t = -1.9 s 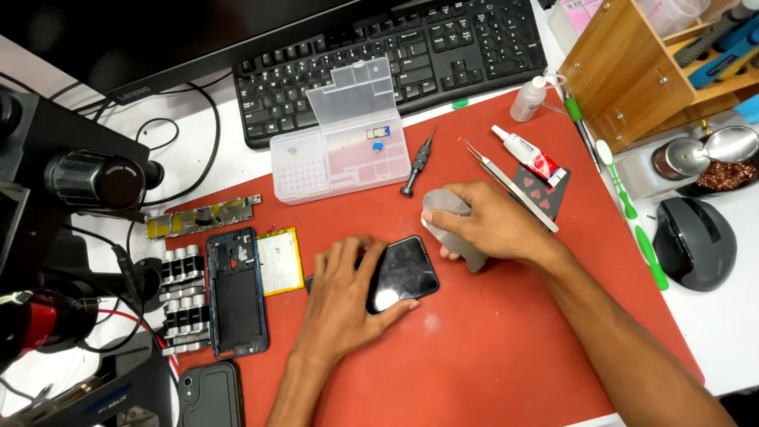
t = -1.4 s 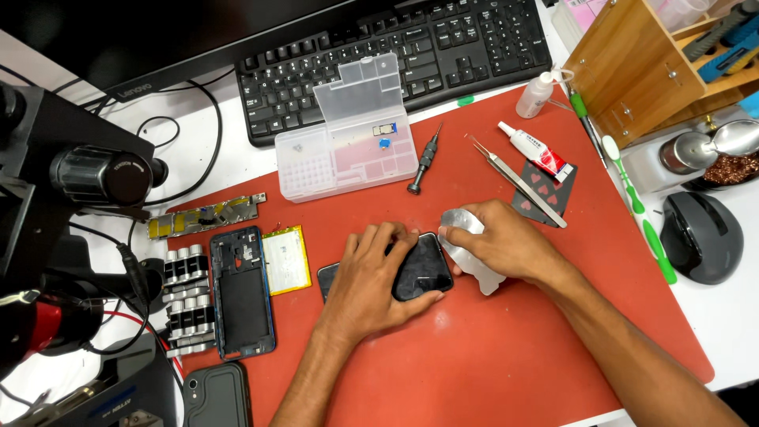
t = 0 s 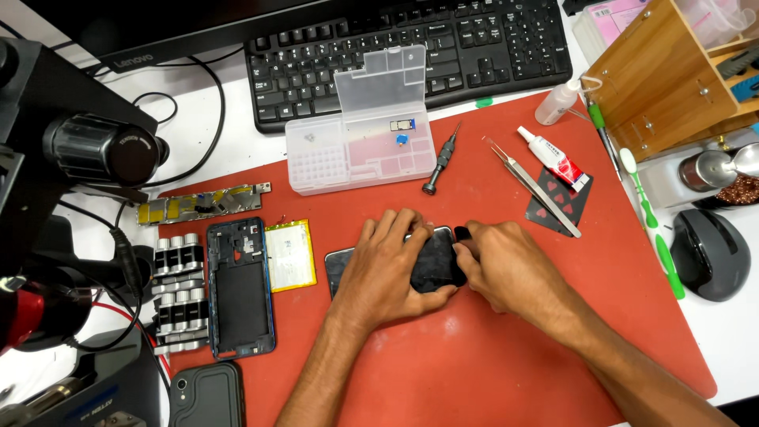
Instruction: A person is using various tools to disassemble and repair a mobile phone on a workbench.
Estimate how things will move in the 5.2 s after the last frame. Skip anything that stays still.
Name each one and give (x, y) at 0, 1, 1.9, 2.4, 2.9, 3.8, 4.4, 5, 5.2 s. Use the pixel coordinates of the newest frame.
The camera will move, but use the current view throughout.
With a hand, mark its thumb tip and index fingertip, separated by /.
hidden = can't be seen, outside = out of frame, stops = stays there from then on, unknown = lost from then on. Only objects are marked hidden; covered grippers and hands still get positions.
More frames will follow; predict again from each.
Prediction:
thin metal pry card: (477, 261) (478, 264) (473, 247) (487, 288) (474, 245) (481, 253) (484, 256) (476, 255) (474, 251)
right hand: (462, 249)/(472, 259) (461, 248)/(476, 261) (454, 236)/(465, 250) (468, 274)/(481, 285) (452, 229)/(458, 231) (456, 240)/(466, 248) (462, 248)/(471, 245) (458, 244)/(462, 256) (454, 239)/(462, 251)

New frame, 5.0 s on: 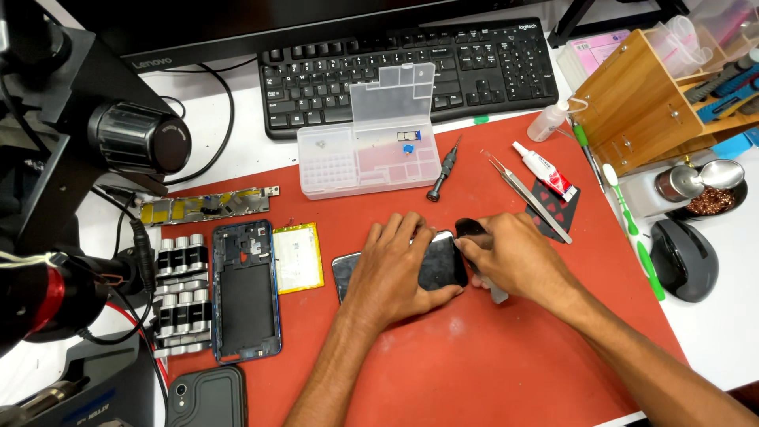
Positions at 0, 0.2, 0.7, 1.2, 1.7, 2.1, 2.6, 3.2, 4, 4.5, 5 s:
thin metal pry card: (479, 257) (477, 254) (478, 257) (481, 269) (474, 251) (476, 256) (475, 266) (473, 252) (488, 288) (472, 250) (472, 253)
right hand: (462, 246)/(465, 259) (458, 243)/(464, 255) (460, 244)/(469, 252) (467, 258)/(472, 272) (454, 238)/(467, 253) (459, 238)/(473, 257) (462, 254)/(474, 268) (455, 244)/(467, 244) (471, 276)/(485, 294) (455, 234)/(464, 240) (455, 245)/(465, 257)

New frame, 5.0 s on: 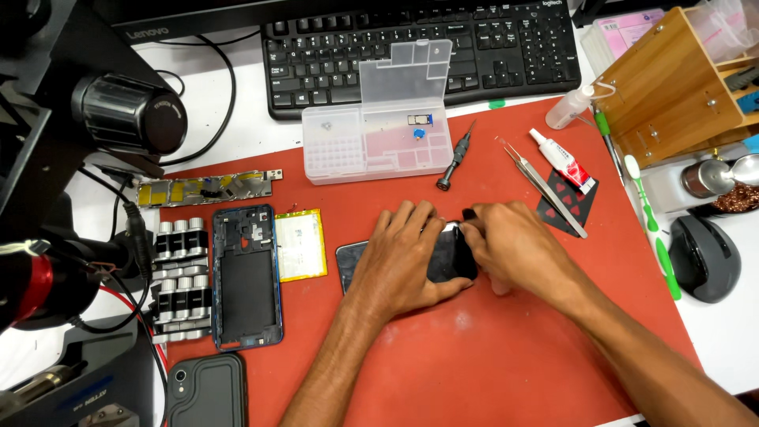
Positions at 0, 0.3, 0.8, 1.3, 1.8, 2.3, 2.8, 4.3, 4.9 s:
thin metal pry card: (483, 246) (491, 278) (491, 268) (485, 244) (495, 245) (486, 237) stops
right hand: (466, 236)/(476, 249) (483, 264)/(492, 283) (473, 249)/(481, 271) (463, 226)/(470, 234) (479, 213)/(483, 232) (479, 247)/(480, 259) (474, 231)/(487, 249) (472, 239)/(482, 269) (471, 246)/(485, 276)

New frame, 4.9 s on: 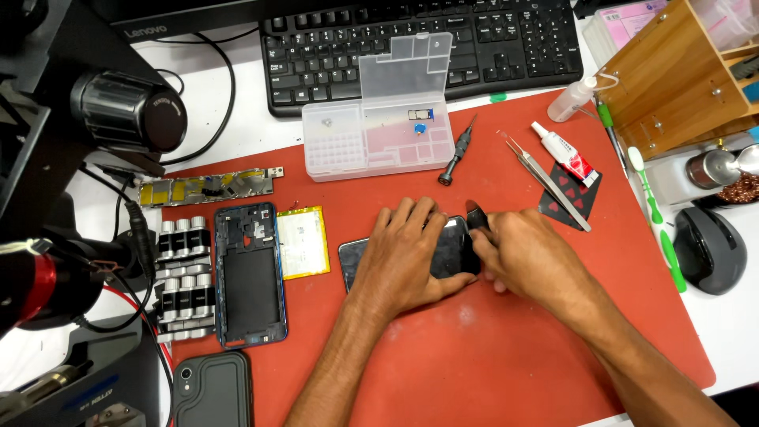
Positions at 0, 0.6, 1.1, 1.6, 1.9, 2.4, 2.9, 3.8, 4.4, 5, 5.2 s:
thin metal pry card: (483, 235) (489, 248) (494, 262) (484, 237) (488, 240) (491, 240) (496, 270) (483, 240) (483, 241) (482, 242) (494, 267)
right hand: (473, 243)/(488, 273) (480, 252)/(497, 285) (485, 266)/(504, 300) (474, 237)/(486, 267) (481, 234)/(490, 253) (467, 222)/(479, 210) (480, 258)/(490, 264) (467, 228)/(478, 231) (468, 224)/(475, 233) (467, 220)/(474, 230) (478, 248)/(482, 260)

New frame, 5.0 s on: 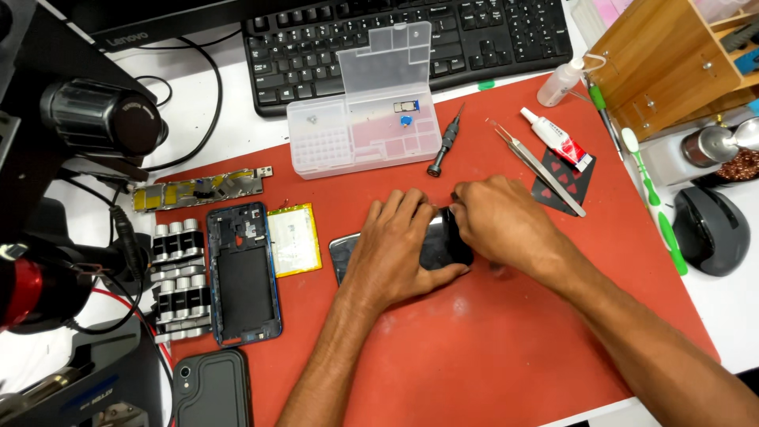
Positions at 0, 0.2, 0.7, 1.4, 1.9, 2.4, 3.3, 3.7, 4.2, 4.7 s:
thin metal pry card: (476, 230) (488, 254) (478, 229) (476, 230) (479, 239) (496, 226) (479, 233) (496, 196) (491, 201) (491, 206)
left hand: (459, 274)/(435, 216) (461, 274)/(436, 217) (461, 273)/(437, 218) (461, 271)/(436, 214) (462, 274)/(436, 217) (466, 267)/(429, 220) (445, 221)/(444, 231) (452, 278)/(431, 199) (459, 260)/(423, 192) (427, 221)/(367, 197)
right hand: (459, 209)/(468, 219) (471, 236)/(475, 248) (462, 211)/(471, 227) (459, 207)/(467, 220) (466, 214)/(472, 228) (459, 199)/(467, 220) (455, 224)/(456, 224) (481, 195)/(478, 163) (478, 201)/(474, 174) (482, 205)/(476, 175)

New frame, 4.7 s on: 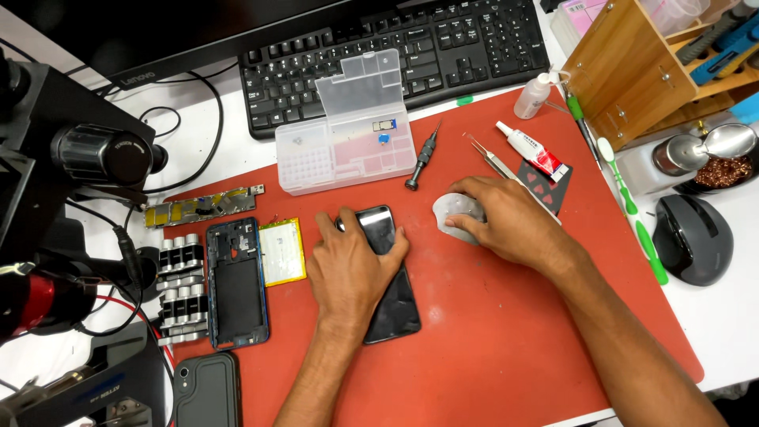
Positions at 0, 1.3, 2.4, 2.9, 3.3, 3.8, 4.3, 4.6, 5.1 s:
black phone screen panel: (379, 275) (392, 278) (392, 279) (394, 279) (394, 278) (394, 278) (393, 280) (396, 277) (401, 274)
thin metal pry card: (463, 221) (433, 228) (428, 226) (428, 227) (427, 237) (438, 284) (459, 275) (457, 272) (451, 237)
left hand: (402, 235)/(346, 214) (398, 243)/(380, 218) (394, 244)/(392, 211) (389, 235)/(387, 210) (388, 231)/(386, 213) (388, 231)/(384, 215) (415, 255)/(379, 212) (407, 234)/(379, 213) (411, 249)/(388, 209)
right hand: (453, 220)/(448, 191) (414, 217)/(421, 217) (407, 216)/(426, 226) (404, 217)/(421, 221) (407, 229)/(426, 234) (412, 275)/(437, 281) (430, 252)/(431, 274) (431, 246)/(430, 267) (424, 221)/(426, 234)

